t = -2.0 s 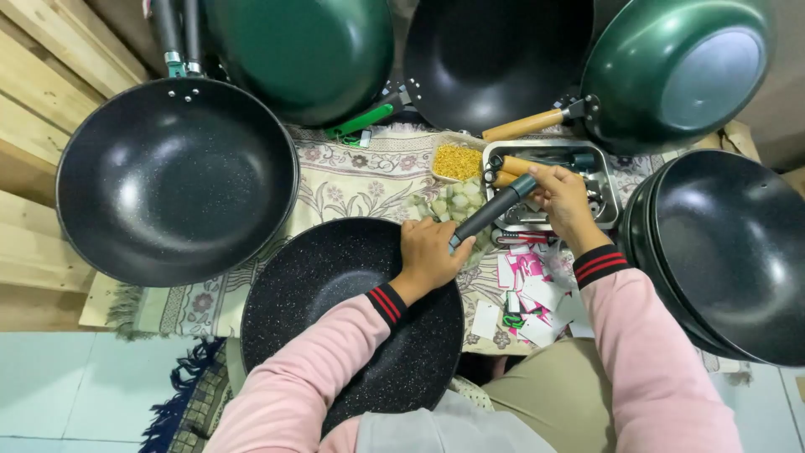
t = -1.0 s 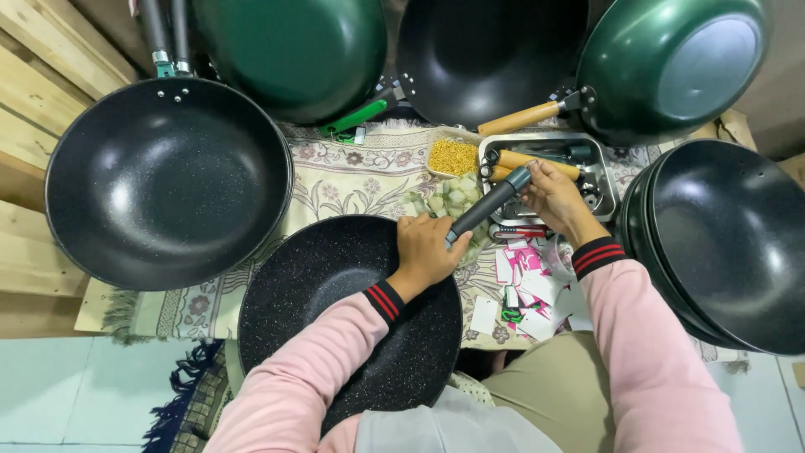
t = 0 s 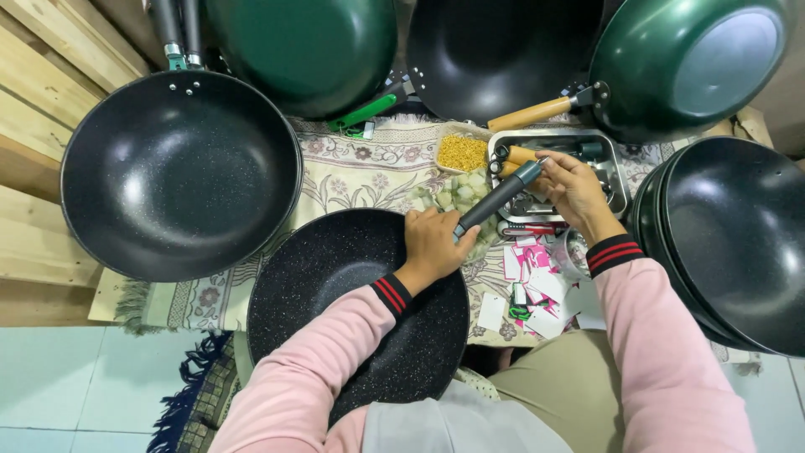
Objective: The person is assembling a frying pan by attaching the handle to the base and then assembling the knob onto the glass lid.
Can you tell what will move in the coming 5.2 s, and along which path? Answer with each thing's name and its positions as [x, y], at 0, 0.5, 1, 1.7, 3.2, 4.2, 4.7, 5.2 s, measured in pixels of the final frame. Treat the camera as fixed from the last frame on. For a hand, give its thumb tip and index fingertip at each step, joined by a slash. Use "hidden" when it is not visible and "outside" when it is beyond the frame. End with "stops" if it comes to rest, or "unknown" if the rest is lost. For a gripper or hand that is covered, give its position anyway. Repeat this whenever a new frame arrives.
right hand: [543, 157]/[536, 150] [538, 155]/[545, 148] [545, 166]/[539, 145] [536, 151]/[542, 166] [546, 153]/[533, 156] [547, 148]/[540, 166] [541, 147]/[539, 165] [555, 152]/[550, 162]

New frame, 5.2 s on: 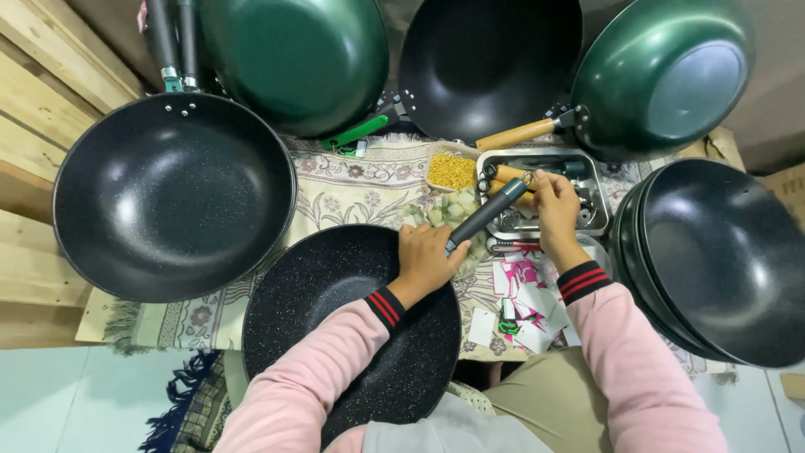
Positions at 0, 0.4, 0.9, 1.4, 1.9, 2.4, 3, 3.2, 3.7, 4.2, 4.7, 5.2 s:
black speckled wok with dark handle: [352, 327] [369, 310] stops
metal hanging ring screw: [528, 179] [539, 184] [552, 191] [566, 198] stops
green and black tag with white back: [482, 328] [482, 328] [482, 328] [482, 328] [482, 328] [482, 328] [482, 328] [482, 328] [486, 306] [493, 277] [501, 238] [472, 224]
small gold pin: hidden hidden hidden hidden [475, 183] [520, 250] [535, 274] [549, 259] [538, 257] [528, 258] [498, 219] [474, 221]
left hand: [468, 241]/[447, 244] [488, 231]/[468, 229] [438, 177]/[438, 174] [444, 179]/[445, 170] [466, 190]/[465, 194] [513, 252]/[506, 253] [533, 266]/[525, 278] [513, 302]/[505, 298] [494, 317]/[492, 313] [509, 287]/[507, 280] [481, 234]/[473, 220] [458, 212]/[457, 213]
right hand: [538, 170]/[534, 179] [522, 166]/[526, 156] [457, 172]/[454, 173] [461, 172]/[457, 170] [481, 185]/[484, 179] [522, 263]/[529, 232] [543, 276]/[539, 268] [553, 265]/[553, 258] [543, 262]/[542, 255] [535, 258]/[535, 250] [503, 226]/[505, 217] [477, 223]/[478, 221]

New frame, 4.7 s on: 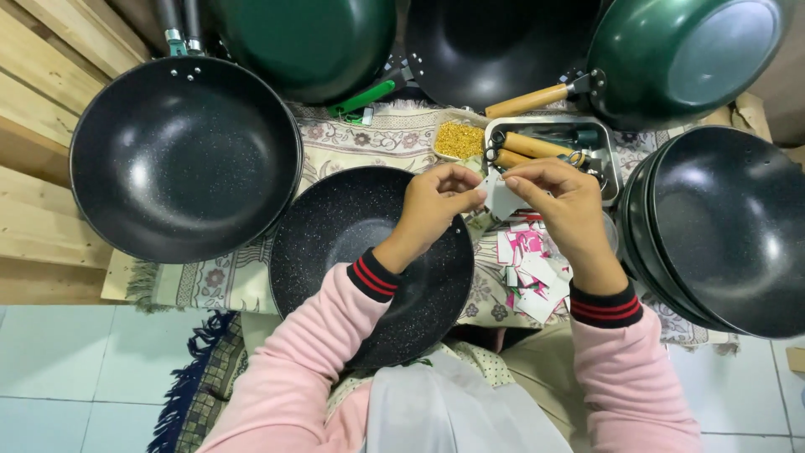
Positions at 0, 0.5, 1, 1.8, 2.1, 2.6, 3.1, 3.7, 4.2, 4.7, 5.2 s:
green and black tag with white back: [502, 195] [473, 181] [474, 197] [486, 208] [486, 208] [487, 210] [487, 213] [488, 215] [485, 213] [477, 209] [491, 203]
small gold pin: [502, 177] [476, 178] [477, 185] [483, 187] [482, 187] [482, 189] [482, 191] [483, 190] [481, 191] [481, 187] [496, 184]
left hand: [484, 194]/[477, 179] [462, 170]/[462, 173] [466, 186]/[467, 179] [477, 194]/[477, 189] [475, 195]/[475, 190] [474, 196]/[475, 192] [475, 198]/[475, 194] [474, 197]/[474, 194] [472, 196]/[474, 193] [477, 194]/[477, 186] [490, 177]/[480, 169]
right hand: [506, 184]/[509, 175] [479, 180]/[480, 178] [482, 192]/[482, 187] [488, 191]/[490, 182] [490, 190]/[490, 181] [488, 190]/[491, 182] [486, 194]/[491, 187] [487, 192]/[490, 185] [484, 195]/[487, 187] [487, 192]/[486, 185] [507, 192]/[505, 184]

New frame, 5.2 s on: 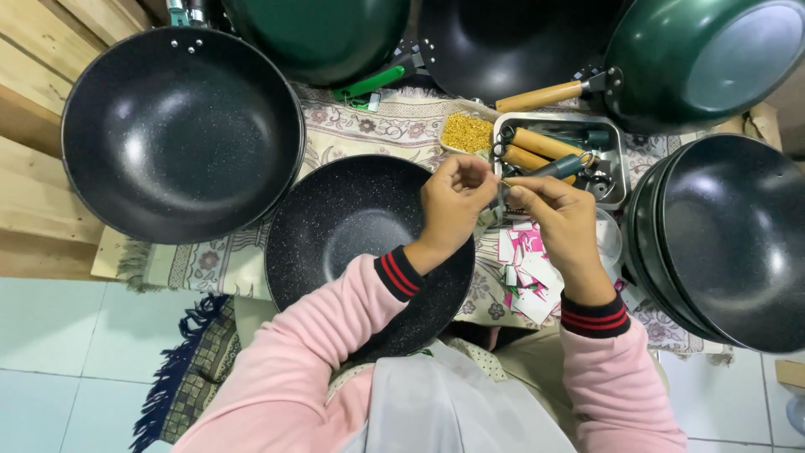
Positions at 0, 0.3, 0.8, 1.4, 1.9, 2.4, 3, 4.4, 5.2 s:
black speckled wok with dark handle: [370, 258] [370, 258] [370, 258] [364, 262] [346, 282] [343, 288] [348, 277] stops
metal hanging ring screw: [587, 160] [587, 160] [587, 160] [587, 160] [587, 160] [542, 158] [556, 147] [547, 149] hidden
green and black tag with white back: [498, 201] [497, 197] [507, 201] [569, 188] [544, 177] hidden hidden hidden [550, 161]
small gold pin: [502, 181] [502, 183] [518, 185] [569, 171] [550, 163] [544, 164] [546, 154] hidden [553, 140]
left hand: [496, 175]/[486, 166] [487, 175]/[480, 168] [514, 178]/[495, 158] [500, 205]/[489, 186] [480, 210]/[467, 193] [478, 209]/[465, 201] [545, 152]/[541, 150] [540, 140]/[538, 149] [548, 135]/[548, 135]
right hand: [514, 190]/[511, 182] [515, 193]/[509, 183] [517, 189]/[516, 179] [575, 174]/[573, 170] [558, 164]/[559, 163] [544, 162]/[544, 160] [550, 156]/[549, 153] [554, 179]/[555, 180] [563, 145]/[563, 137]

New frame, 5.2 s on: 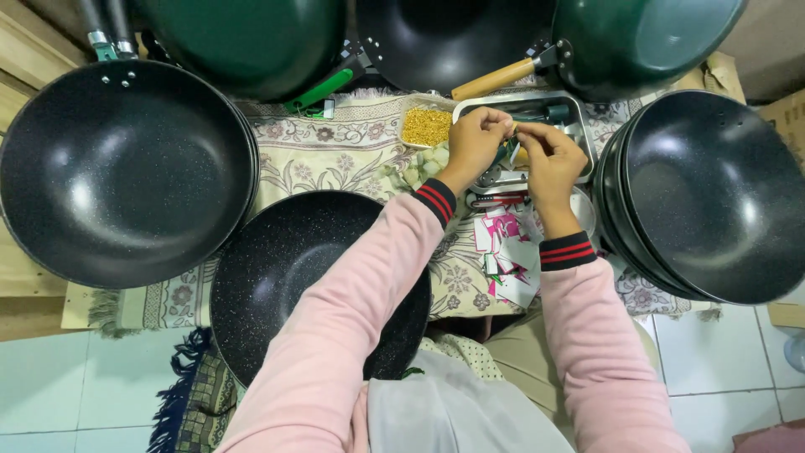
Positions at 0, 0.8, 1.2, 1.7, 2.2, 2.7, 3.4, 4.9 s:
left hand: [508, 125]/[509, 125] [512, 136]/[503, 116] [511, 134]/[501, 116] [513, 133]/[504, 114] [512, 134]/[506, 114] [512, 139]/[507, 119] [506, 138]/[496, 120] [517, 131]/[529, 123]
right hand: [522, 135]/[521, 126] [517, 132]/[536, 111] [516, 133]/[526, 125] [520, 141]/[532, 114] [520, 146]/[532, 111] [517, 145]/[525, 116] [512, 143]/[513, 141] [515, 143]/[515, 142]

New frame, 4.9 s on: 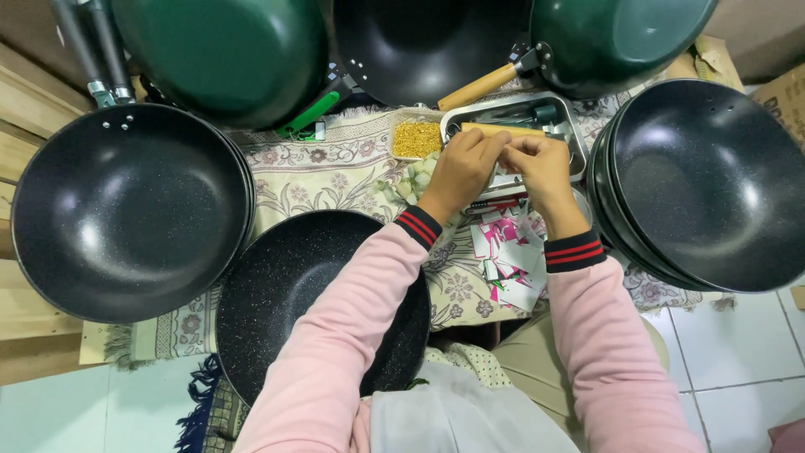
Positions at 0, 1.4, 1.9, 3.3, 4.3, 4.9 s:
pale green patterned cloth: [410, 184] [410, 184] [410, 184] [410, 184] [418, 195] [467, 191]
left hand: [497, 142]/[508, 133] [491, 149]/[479, 130] [491, 150]/[479, 133] [472, 185]/[466, 166] [434, 234]/[416, 220] [429, 234]/[417, 218]
right hand: [500, 152]/[499, 150] [497, 147]/[495, 146] [498, 149]/[499, 149] [508, 157]/[511, 157] [438, 241]/[449, 233] [481, 162]/[490, 152]

